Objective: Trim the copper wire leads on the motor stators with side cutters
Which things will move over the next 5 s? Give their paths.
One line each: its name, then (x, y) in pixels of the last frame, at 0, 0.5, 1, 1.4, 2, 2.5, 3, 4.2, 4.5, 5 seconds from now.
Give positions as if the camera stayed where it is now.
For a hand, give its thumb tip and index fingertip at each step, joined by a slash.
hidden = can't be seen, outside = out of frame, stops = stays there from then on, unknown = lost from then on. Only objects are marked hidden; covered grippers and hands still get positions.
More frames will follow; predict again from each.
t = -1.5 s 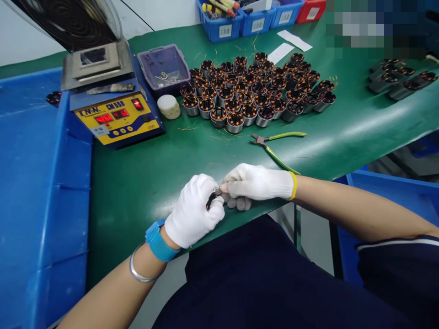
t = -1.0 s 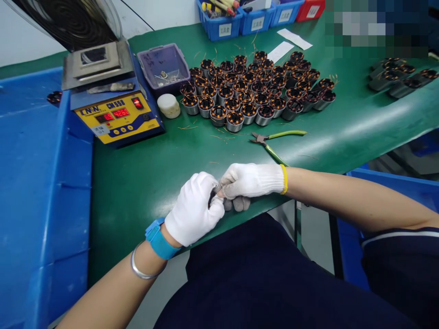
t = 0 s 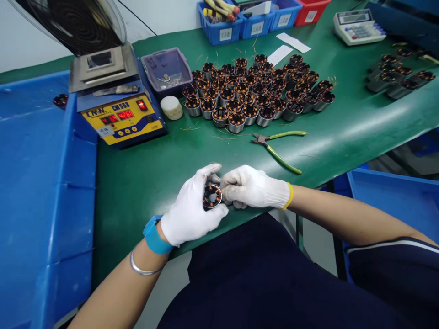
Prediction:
green-handled side cutters: (269, 143) (269, 143) (269, 143) (269, 143) (269, 143) (269, 143) (269, 143) (258, 143) (254, 143) (218, 180)
copper-wound motor stator: (212, 196) (216, 182) (217, 198) (220, 204) (223, 210) (216, 195) (214, 190) (188, 182) (184, 179) (186, 179)
left hand: (222, 204)/(218, 167) (223, 196)/(217, 175) (216, 185)/(221, 202) (211, 196)/(199, 218) (202, 194)/(212, 215) (216, 190)/(215, 179) (225, 193)/(215, 177) (199, 181)/(197, 183) (195, 176)/(197, 181) (197, 173)/(199, 179)
right hand: (223, 195)/(227, 198) (230, 192)/(232, 195) (234, 200)/(240, 210) (234, 196)/(239, 204) (233, 198)/(239, 203) (232, 188)/(230, 195) (229, 185)/(224, 182) (272, 161)/(273, 139) (266, 153)/(262, 134) (237, 207)/(215, 185)

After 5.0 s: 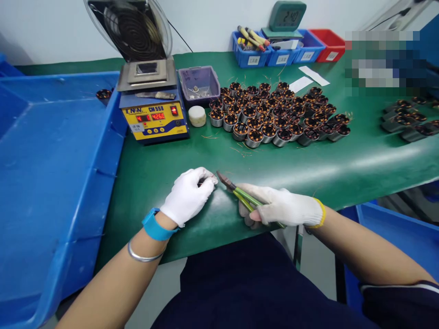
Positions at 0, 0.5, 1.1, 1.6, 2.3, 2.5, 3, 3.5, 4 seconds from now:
left hand: (213, 180)/(213, 185) (212, 181)/(211, 187) (213, 182)/(213, 187) (212, 182)/(213, 187) (212, 184)/(210, 186) (217, 189)/(210, 178) (213, 184)/(212, 189) stops
right hand: (250, 219)/(228, 193) (245, 217)/(226, 196) (241, 222)/(228, 198) (241, 222)/(228, 199) (240, 214)/(227, 195) (240, 214)/(228, 198) (242, 221)/(232, 205) (238, 224)/(229, 202) (236, 217)/(226, 197)

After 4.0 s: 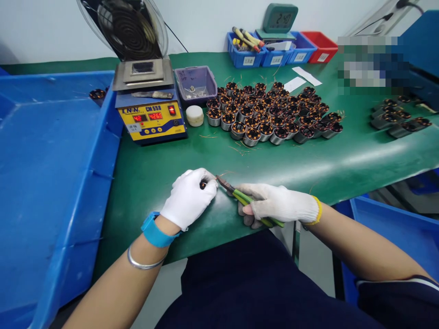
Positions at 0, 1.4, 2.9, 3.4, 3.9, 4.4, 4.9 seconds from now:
green-handled side cutters: (236, 193) (236, 185) (250, 175) (254, 167) stops
copper-wound motor stator: (204, 185) (338, 162) hidden hidden hidden hidden hidden
left hand: (213, 182)/(213, 186) (204, 158)/(197, 153) (227, 194)/(196, 139) (224, 184)/(203, 149) (224, 181)/(203, 142) (220, 184)/(195, 146) (222, 184)/(199, 147)
right hand: (238, 214)/(227, 196) (326, 164)/(336, 148) (253, 194)/(255, 167) (218, 171)/(219, 172) (215, 170)/(215, 175) (227, 170)/(228, 172) (226, 174)/(226, 176)

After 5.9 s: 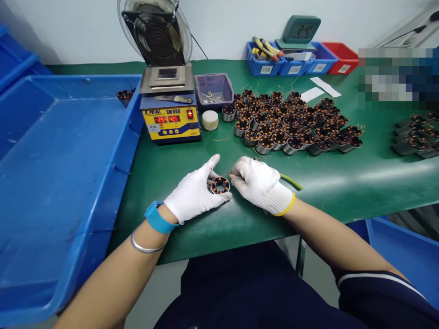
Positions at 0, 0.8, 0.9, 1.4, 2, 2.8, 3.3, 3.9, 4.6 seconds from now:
copper-wound motor stator: (218, 186) (217, 185) (217, 185) (214, 185) (218, 185) (219, 189) (219, 180) (221, 186) (227, 187)
left hand: (229, 195)/(218, 155) (229, 197)/(221, 159) (228, 197)/(221, 159) (223, 197)/(219, 164) (223, 186)/(225, 183) (224, 188)/(226, 183) (213, 158)/(216, 161) (228, 204)/(217, 209) (228, 195)/(219, 203)
right hand: (231, 174)/(232, 174) (234, 176)/(235, 176) (241, 173)/(243, 171) (227, 189)/(224, 185) (233, 186)/(230, 188) (218, 187)/(230, 194) (230, 183)/(229, 192) (235, 182)/(235, 189) (239, 181)/(240, 189)

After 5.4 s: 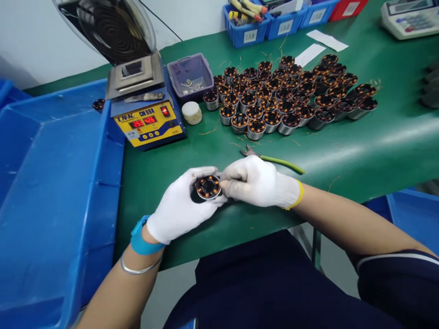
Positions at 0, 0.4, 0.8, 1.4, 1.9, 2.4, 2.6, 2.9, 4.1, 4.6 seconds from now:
green-handled side cutters: (257, 159) (257, 159) (254, 159) (269, 162) (260, 159) (223, 189) (222, 190) (223, 185) (229, 181) (229, 181)
copper-wound motor stator: (207, 188) (206, 181) (201, 180) (196, 180) (196, 177) (197, 177) (197, 177) (197, 177) (399, 120) hidden
left hand: (225, 198)/(214, 172) (222, 187)/(208, 168) (217, 184)/(202, 168) (202, 176)/(203, 180) (204, 172)/(204, 175) (202, 172)/(204, 176) (201, 173)/(205, 176) (204, 174)/(204, 176) (188, 152)/(184, 149) unknown
right hand: (222, 184)/(225, 193) (221, 177)/(216, 174) (246, 183)/(252, 154) (286, 177)/(278, 153) (260, 193)/(251, 174) (222, 220)/(226, 205) (219, 228)/(225, 207) (221, 209)/(226, 203) (344, 156)/(378, 123) (294, 141)/(306, 110)

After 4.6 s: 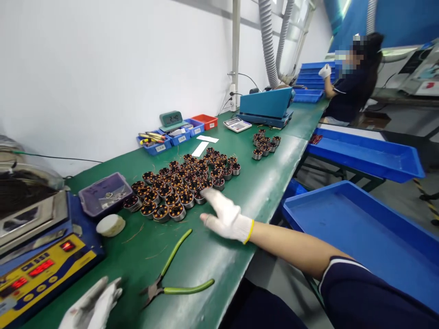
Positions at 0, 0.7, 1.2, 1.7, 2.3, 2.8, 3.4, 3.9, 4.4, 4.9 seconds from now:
green-handled side cutters: (163, 284) (136, 300) outside outside stops
copper-wound motor stator: hidden (211, 211) (146, 293) (139, 306) (137, 307) (140, 304) (143, 303) (138, 307) (143, 304) (144, 305)
right hand: (205, 212)/(204, 189) (210, 218)/(214, 215) (151, 321)/(136, 295) (151, 281)/(145, 286) (143, 276)/(151, 278) (166, 250)/(176, 247) (155, 315)/(138, 257) (147, 318)/(134, 286) (150, 280)/(145, 286) (161, 259)/(158, 260)

